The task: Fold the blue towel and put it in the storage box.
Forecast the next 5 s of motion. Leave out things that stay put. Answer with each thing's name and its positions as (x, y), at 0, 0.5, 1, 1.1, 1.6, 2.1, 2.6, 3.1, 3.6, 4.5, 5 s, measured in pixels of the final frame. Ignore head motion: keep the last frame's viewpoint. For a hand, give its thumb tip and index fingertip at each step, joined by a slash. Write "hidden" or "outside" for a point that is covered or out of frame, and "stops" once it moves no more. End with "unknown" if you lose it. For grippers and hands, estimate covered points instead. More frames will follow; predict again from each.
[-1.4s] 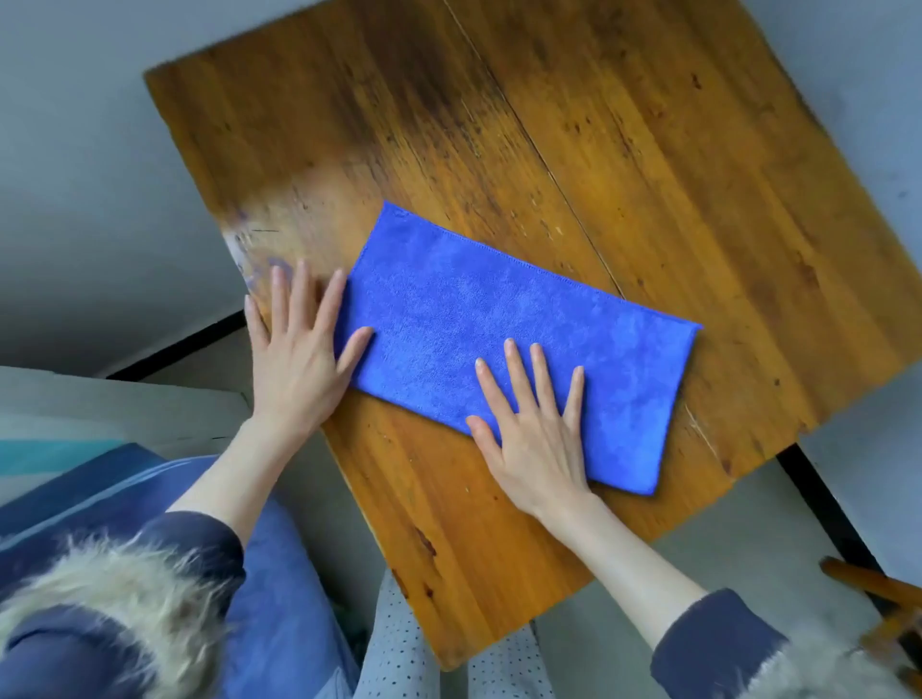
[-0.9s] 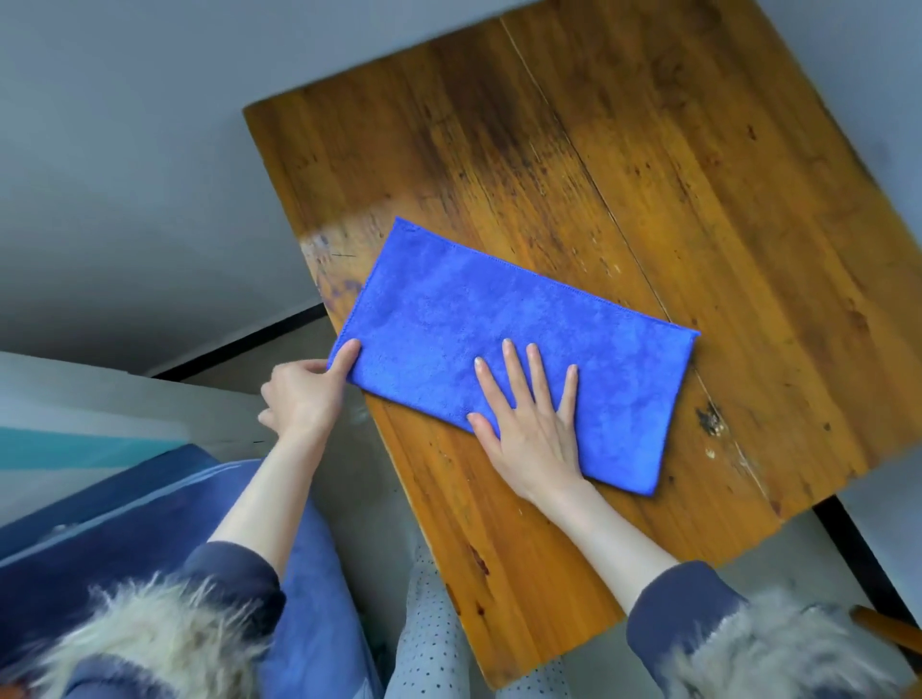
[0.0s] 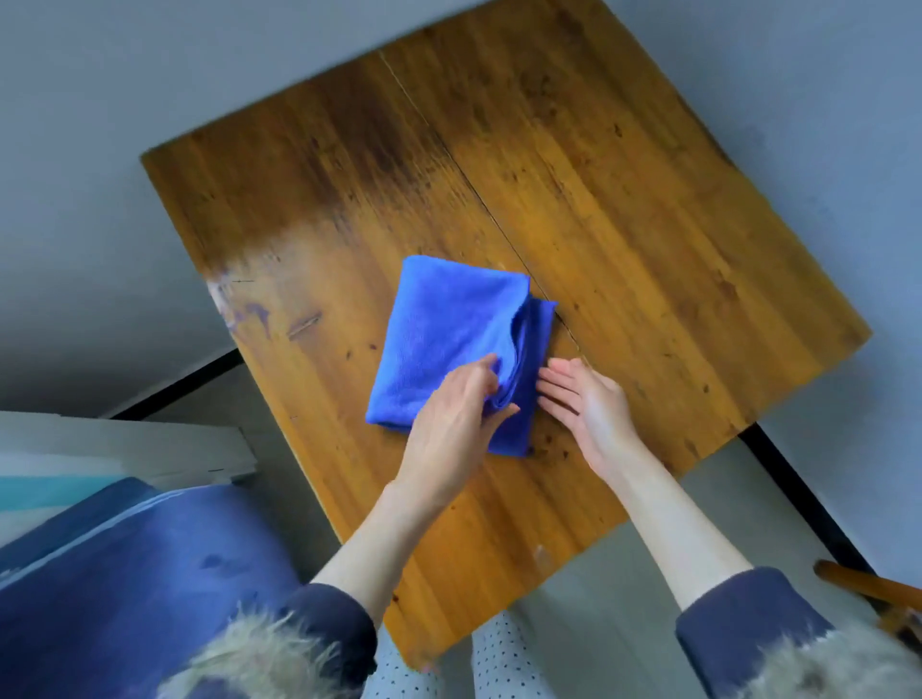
blue towel: (458, 350) (465, 357) (468, 356) (468, 356) (481, 363) (478, 363) (474, 362) (468, 364) (464, 388) (432, 430) outside
left hand: (510, 406)/(490, 389) (489, 441)/(507, 434) (529, 447)/(523, 441) (526, 454)/(522, 447) (448, 341)/(460, 309) (467, 345)/(465, 301) (453, 374)/(457, 334) (396, 327)/(390, 306) (416, 353)/(404, 364) (358, 435)/(349, 417) outside
right hand: (568, 361)/(544, 361) (529, 309)/(529, 336) (542, 306)/(542, 321) (540, 304)/(542, 320) (499, 354)/(512, 318) (498, 353)/(514, 311) (483, 385)/(496, 343) (534, 360)/(550, 365) (520, 384)/(521, 391) (499, 411)/(496, 385) (139, 636)/(122, 587)

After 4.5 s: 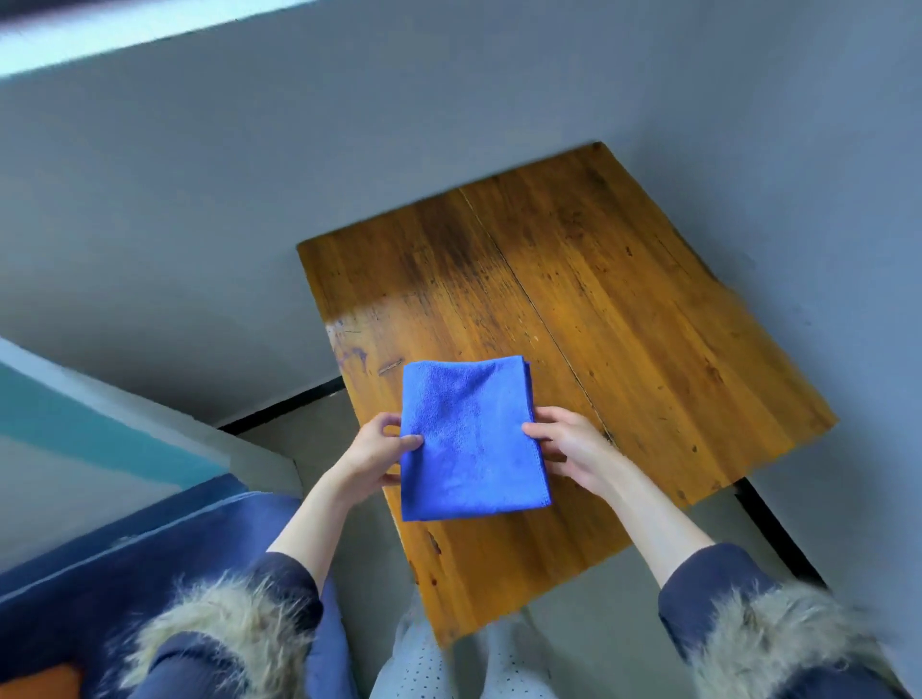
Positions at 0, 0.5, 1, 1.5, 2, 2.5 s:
blue towel: (473, 440) (275, 554) outside outside outside outside
left hand: (422, 437)/(416, 425) (194, 639)/(176, 613) outside outside outside outside
right hand: (522, 428)/(520, 412) (328, 495)/(314, 475) outside outside outside outside

